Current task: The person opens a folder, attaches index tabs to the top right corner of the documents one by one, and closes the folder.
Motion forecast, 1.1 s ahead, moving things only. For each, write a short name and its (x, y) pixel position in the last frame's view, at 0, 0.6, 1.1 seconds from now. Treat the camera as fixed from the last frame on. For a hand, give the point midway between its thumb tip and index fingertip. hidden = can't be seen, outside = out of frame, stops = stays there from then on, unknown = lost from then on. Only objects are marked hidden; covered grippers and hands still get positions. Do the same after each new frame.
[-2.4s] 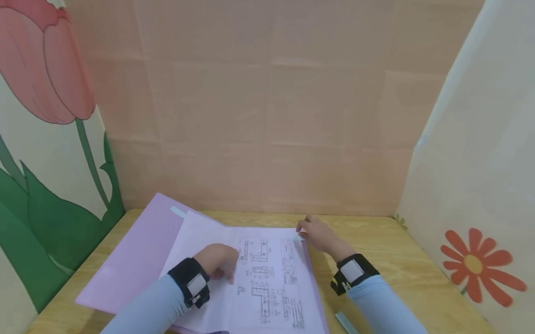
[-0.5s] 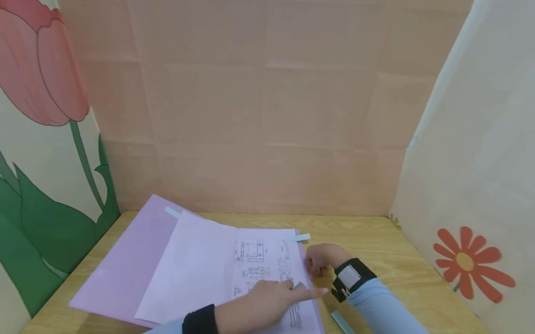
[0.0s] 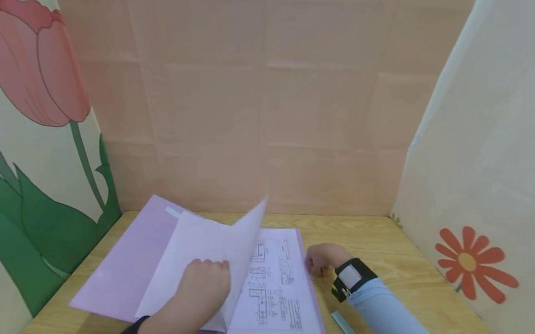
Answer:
white sheet with technical drawing: (241, 260) (199, 271) (208, 279)
left hand: (235, 277) (193, 288) unknown

